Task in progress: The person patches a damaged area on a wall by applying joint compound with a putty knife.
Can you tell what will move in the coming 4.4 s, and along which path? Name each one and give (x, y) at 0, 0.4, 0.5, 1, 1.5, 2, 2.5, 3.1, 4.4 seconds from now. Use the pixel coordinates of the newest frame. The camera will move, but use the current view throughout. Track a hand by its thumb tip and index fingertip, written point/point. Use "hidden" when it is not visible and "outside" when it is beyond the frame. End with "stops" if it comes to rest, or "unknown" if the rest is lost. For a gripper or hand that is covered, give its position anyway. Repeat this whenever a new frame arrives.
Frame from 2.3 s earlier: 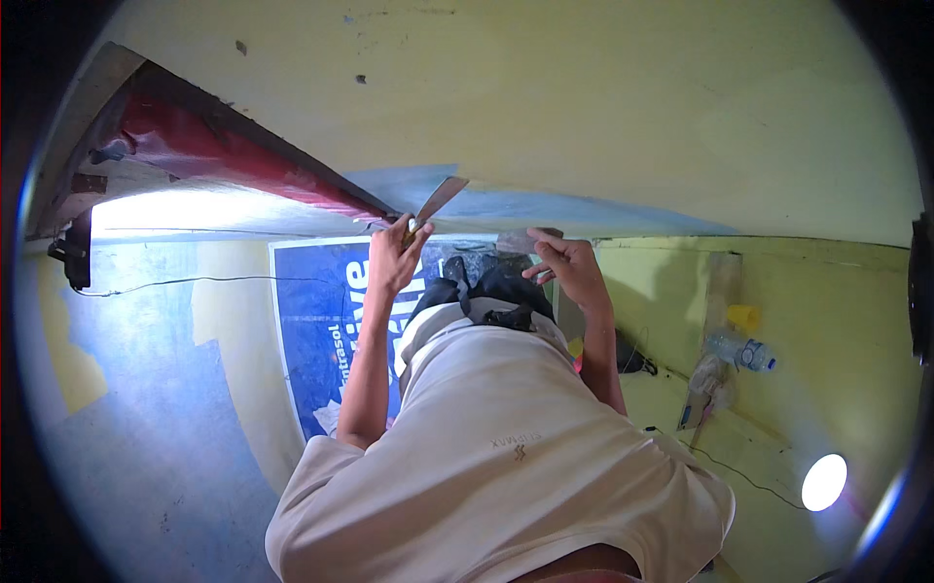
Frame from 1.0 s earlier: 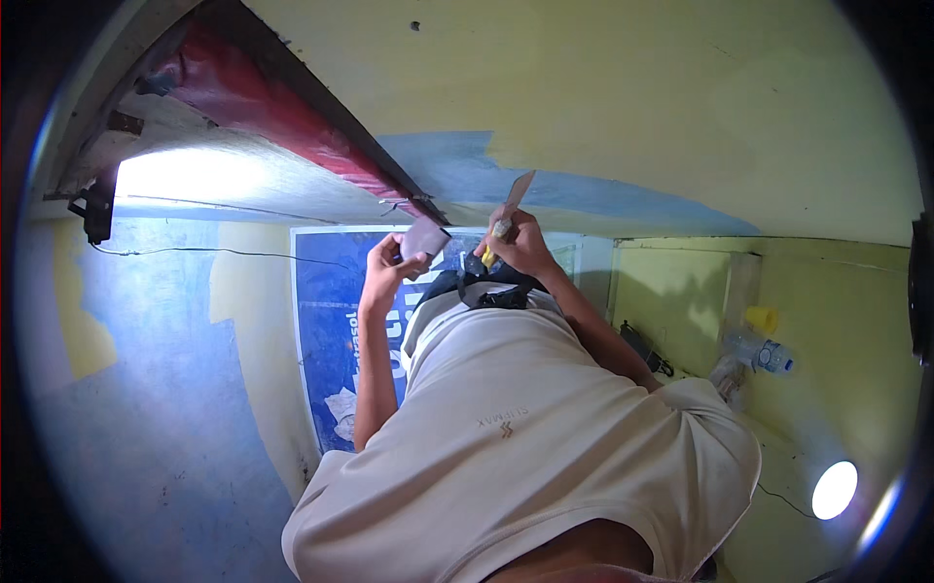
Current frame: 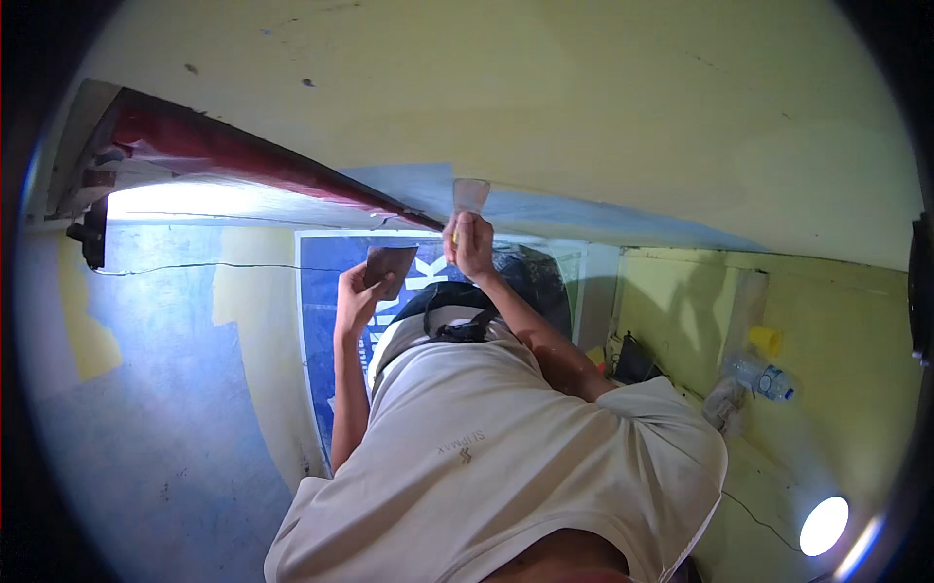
brown sandpaper sheet: (388, 271) (402, 274) (402, 275) (402, 274) (403, 272) (407, 279) (395, 283) (393, 283) (395, 259)

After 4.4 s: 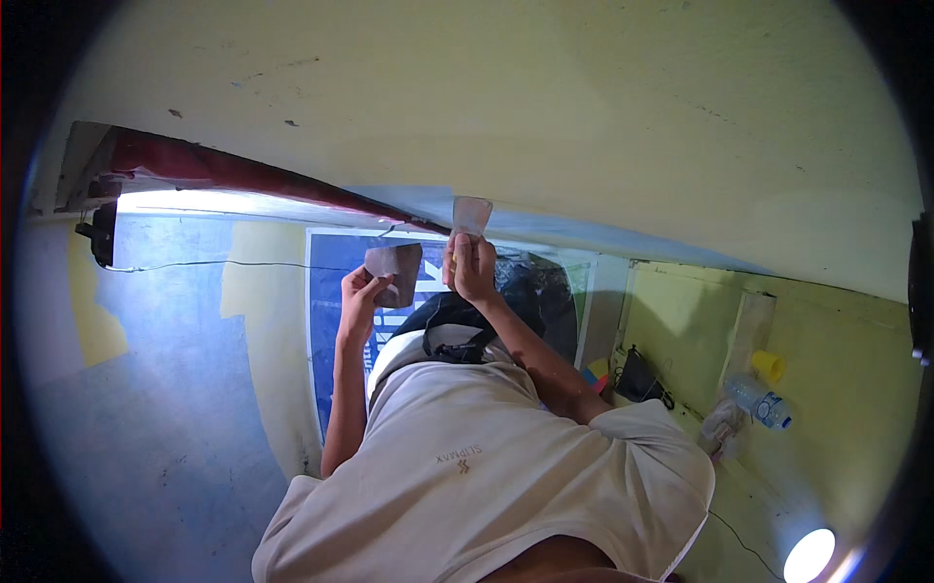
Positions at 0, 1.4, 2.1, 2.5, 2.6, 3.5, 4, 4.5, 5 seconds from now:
left hand: (390, 277)/(391, 268) (380, 287)/(382, 276) (386, 286)/(388, 276) (388, 284)/(391, 275) (387, 282)/(390, 275) (392, 264)/(397, 259) (390, 265)/(392, 261) (397, 263)/(400, 259) (399, 259)/(405, 254)

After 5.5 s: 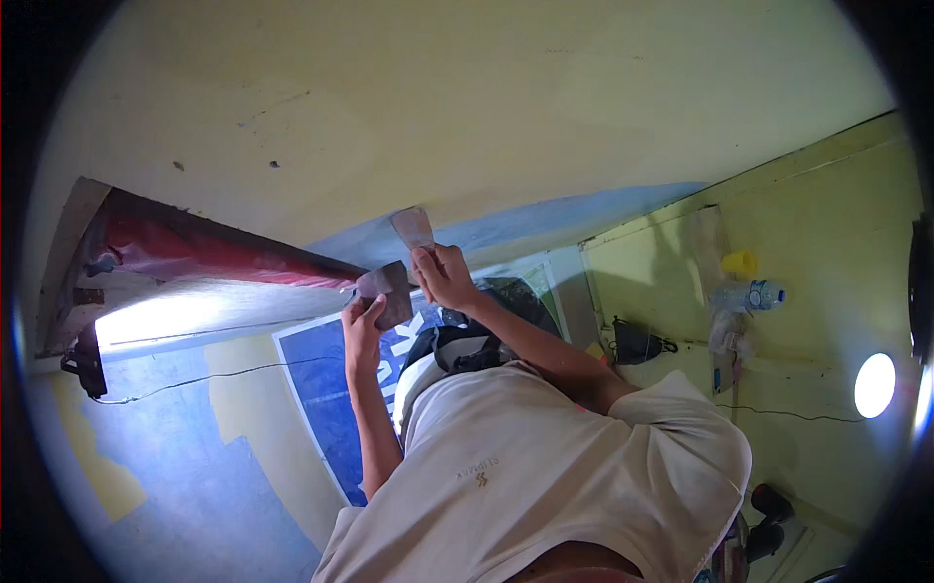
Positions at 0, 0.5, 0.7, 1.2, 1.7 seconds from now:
metal putty knife with yellow handle: (419, 242) (517, 243) (492, 255) (452, 251) (424, 254)
brown sandpaper sheet: (385, 294) (372, 260) (412, 273) (384, 300) (387, 328)
left hand: (382, 298)/(387, 297) (353, 264)/(366, 249) (394, 269)/(405, 265) (372, 299)/(381, 293) (381, 328)/(386, 320)
right hand: (416, 256)/(417, 275) (504, 257)/(505, 272) (488, 270)/(489, 278) (449, 270)/(450, 269) (422, 265)/(425, 278)

